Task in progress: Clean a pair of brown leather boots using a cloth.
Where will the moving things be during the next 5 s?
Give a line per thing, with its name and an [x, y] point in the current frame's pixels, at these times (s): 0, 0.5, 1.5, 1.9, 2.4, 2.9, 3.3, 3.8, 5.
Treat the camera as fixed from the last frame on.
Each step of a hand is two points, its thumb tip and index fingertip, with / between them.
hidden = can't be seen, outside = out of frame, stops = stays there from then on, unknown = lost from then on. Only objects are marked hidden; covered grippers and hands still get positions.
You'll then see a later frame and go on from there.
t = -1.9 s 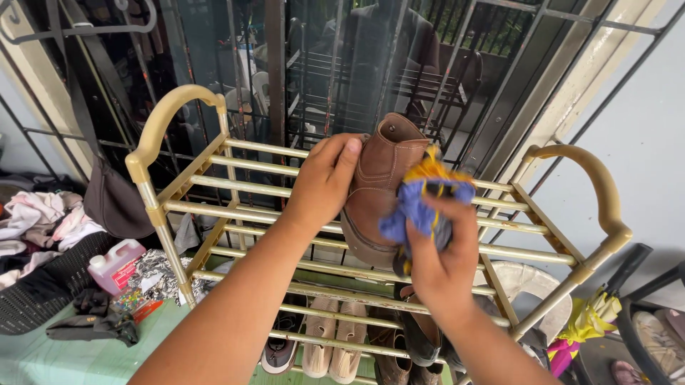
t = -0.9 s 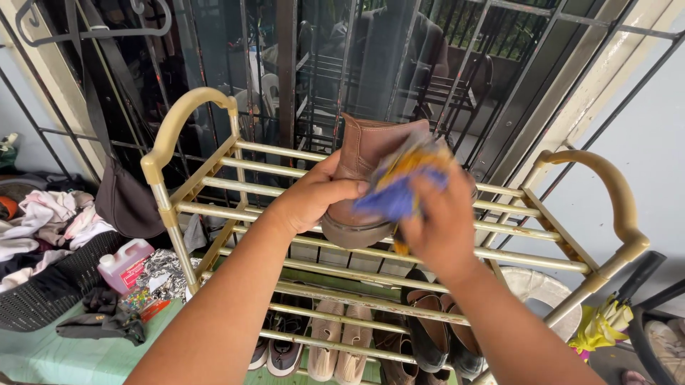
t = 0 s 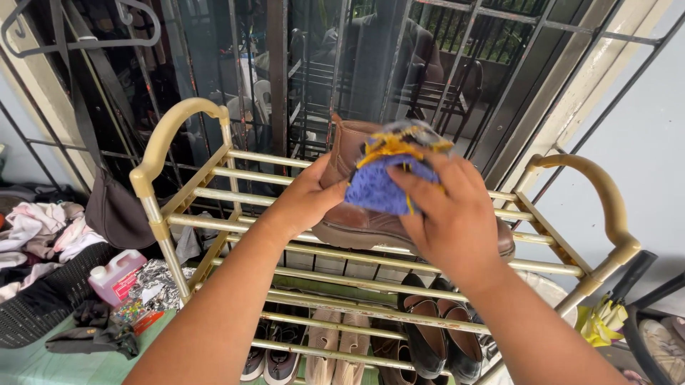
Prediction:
brown leather boot: [369, 214] [405, 191] [403, 192] [400, 195] [468, 216] [402, 196] [401, 193] [410, 201] [399, 170]
blue and yellow cloth: [391, 171] [368, 255] [408, 242] [506, 204] [378, 153] [500, 213] [413, 250] [520, 214] [381, 243]
left hand: [354, 184]/[353, 152] [361, 173]/[363, 149] [372, 201]/[370, 161] [371, 203]/[370, 162] [365, 205]/[363, 170] [368, 205]/[368, 162] [367, 200]/[367, 163] [370, 197]/[372, 159] [397, 184]/[379, 144]
right hand: [406, 208]/[394, 171] [385, 286]/[369, 259] [412, 267]/[412, 245] [514, 218]/[516, 194] [381, 196]/[382, 154] [506, 235]/[510, 206] [411, 279]/[413, 240] [534, 208]/[518, 199] [394, 271]/[379, 234]

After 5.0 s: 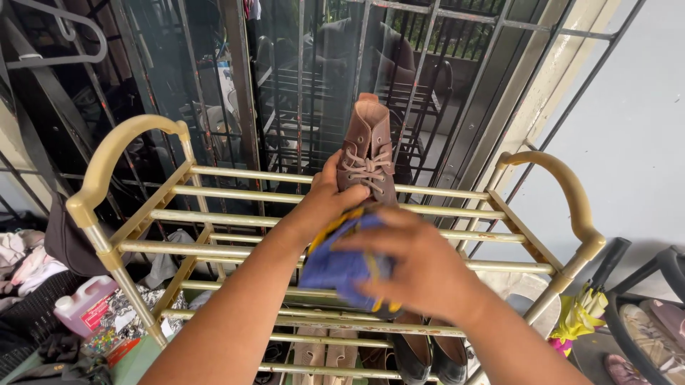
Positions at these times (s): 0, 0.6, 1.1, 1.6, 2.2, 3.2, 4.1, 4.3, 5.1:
brown leather boot: [367, 176] [371, 196] [380, 162] [373, 194] [365, 198] [382, 206] [378, 205] [379, 208] [328, 307]
blue and yellow cloth: [345, 257] [407, 237] [359, 208] [452, 210] [405, 212] [463, 229] [464, 220] [461, 226] outside
left hand: [365, 191]/[345, 150] [371, 188]/[356, 151] [372, 267]/[345, 207] [327, 256]/[329, 192] [321, 261]/[323, 199] [319, 255]/[333, 208] [314, 252]/[327, 207] [316, 212]/[311, 204] [207, 222]/[209, 206]
right hand: [360, 285]/[342, 247] [424, 254]/[413, 221] [371, 236]/[363, 209] [464, 215]/[466, 190] [417, 246]/[410, 205] [462, 251]/[475, 219] [446, 234]/[440, 203] [442, 244]/[444, 195] outside/[382, 351]

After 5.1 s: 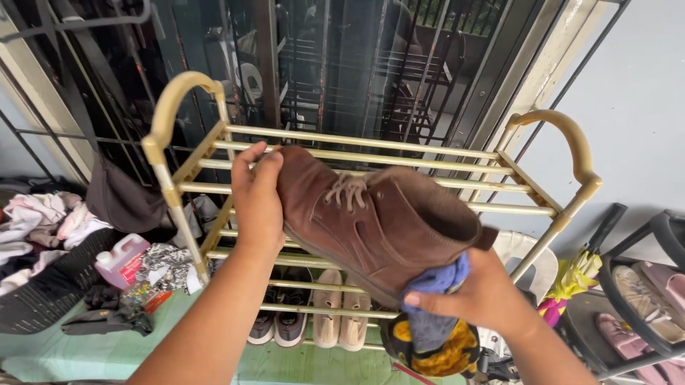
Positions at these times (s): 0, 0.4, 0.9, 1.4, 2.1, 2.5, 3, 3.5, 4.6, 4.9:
brown leather boot: [369, 227] [291, 352] outside [239, 312] [244, 287] [244, 286] [250, 285] [263, 273] stops
blue and yellow cloth: [433, 321] outside outside [238, 374] [255, 361] [255, 352] [260, 355] [271, 344] outside outside
left hand: [273, 158]/[271, 148] [222, 244]/[225, 229] [214, 339]/[228, 332] [203, 335]/[190, 307] [231, 337]/[213, 298] [233, 331]/[221, 301] [239, 329]/[221, 306] [210, 322]/[178, 307] outside outside
right hand: [415, 308]/[414, 257] outside/[325, 322] outside [238, 341]/[254, 334] [231, 349]/[271, 294] [235, 338]/[262, 283] [241, 336]/[267, 282] [257, 326]/[281, 287] outside outside

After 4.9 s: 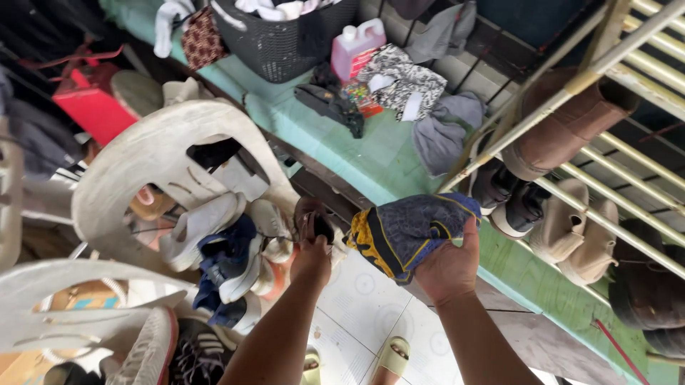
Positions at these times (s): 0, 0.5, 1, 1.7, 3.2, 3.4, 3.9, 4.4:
brown leather boot: [315, 222] [306, 216] [428, 169] outside outside outside outside outside
blue and yellow cloth: [412, 232] [480, 226] outside hidden outside outside hidden hidden
left hand: [332, 256]/[324, 239] [279, 209]/[269, 200] [352, 102]/[352, 82] unknown
right hand: [475, 216]/[426, 204] [551, 223]/[501, 195] outside unknown

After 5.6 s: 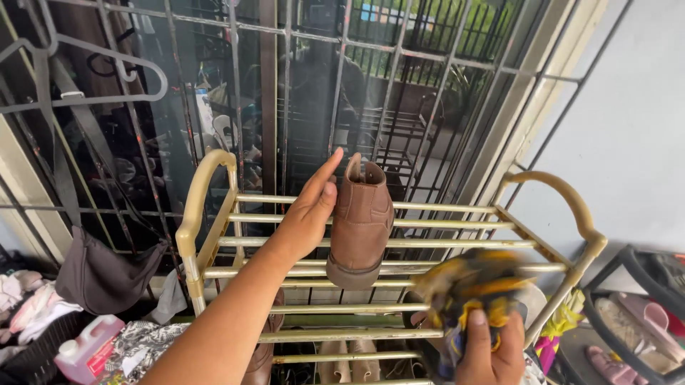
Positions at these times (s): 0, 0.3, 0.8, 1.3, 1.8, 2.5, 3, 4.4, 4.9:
brown leather boot: [361, 222] [357, 243] [364, 221] [369, 205] [363, 200] [376, 206] [376, 213] [363, 195] [381, 208]
blue and yellow cloth: [471, 297] [381, 213] [408, 216] [379, 270] [367, 259] [372, 263] [397, 280] [388, 207] [360, 274]
left hand: [334, 184]/[340, 151] [360, 184]/[366, 165] [358, 188]/[347, 173] [345, 172]/[349, 180] [340, 175]/[344, 179] [347, 182]/[344, 188] [349, 182]/[344, 188] [362, 210]/[353, 185] [352, 214]/[350, 190]
right hand: [454, 320]/[458, 298] [407, 228]/[396, 198] [412, 250]/[402, 214] [378, 306]/[371, 281] [358, 288]/[352, 257] [373, 287]/[369, 272] [399, 298]/[383, 280] [395, 221]/[391, 191] [372, 298]/[361, 269]

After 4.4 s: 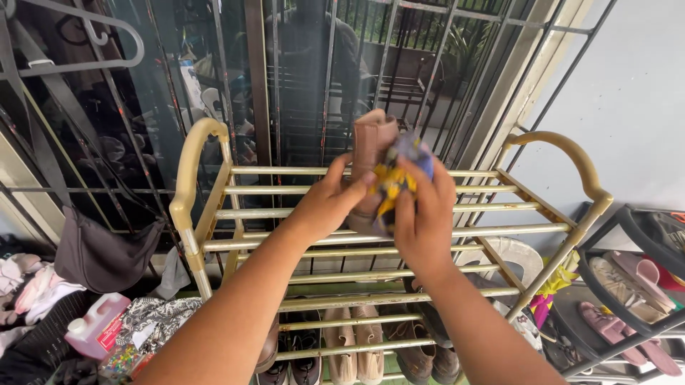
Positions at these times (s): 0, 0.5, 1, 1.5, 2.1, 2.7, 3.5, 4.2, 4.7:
brown leather boot: [371, 166] [391, 178] [393, 182] [398, 178] [392, 178] [453, 193] [409, 183] [407, 183] [396, 182]
blue and yellow cloth: [399, 176] [370, 246] [366, 255] [368, 235] [442, 189] [390, 148] [471, 144] [475, 162] [454, 180]
left hand: [372, 180]/[360, 156] [361, 184]/[357, 160] [373, 187]/[362, 166] [363, 177]/[363, 159] [391, 197]/[363, 151] [385, 227]/[360, 164] [408, 228]/[364, 157] [404, 228]/[365, 156] [401, 228]/[365, 158]
right hand: [405, 191]/[402, 159] [383, 270]/[372, 241] [383, 277]/[373, 246] [375, 260]/[360, 237] [453, 209]/[454, 180] [401, 174]/[400, 146] [475, 153]/[476, 131] [480, 170]/[479, 150] [447, 220]/[451, 195]

